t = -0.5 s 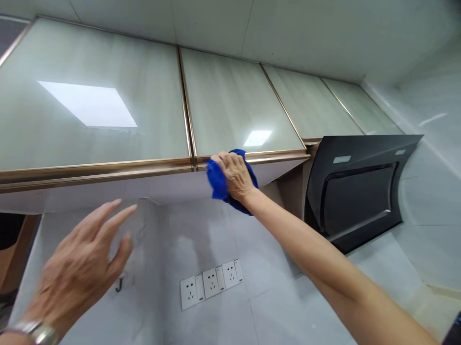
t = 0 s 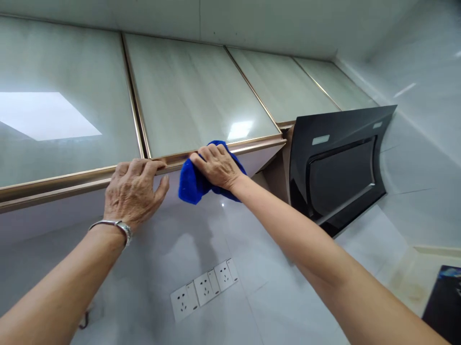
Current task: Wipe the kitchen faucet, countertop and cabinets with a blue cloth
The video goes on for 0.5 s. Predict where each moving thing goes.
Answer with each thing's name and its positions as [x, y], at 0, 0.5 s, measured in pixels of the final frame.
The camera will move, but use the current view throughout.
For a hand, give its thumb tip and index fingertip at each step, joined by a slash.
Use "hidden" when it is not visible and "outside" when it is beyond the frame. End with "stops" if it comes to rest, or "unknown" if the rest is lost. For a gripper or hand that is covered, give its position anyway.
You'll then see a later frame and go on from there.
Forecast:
blue cloth: [205, 175] [254, 166]
right hand: [197, 161]/[191, 158] [236, 156]/[234, 150]

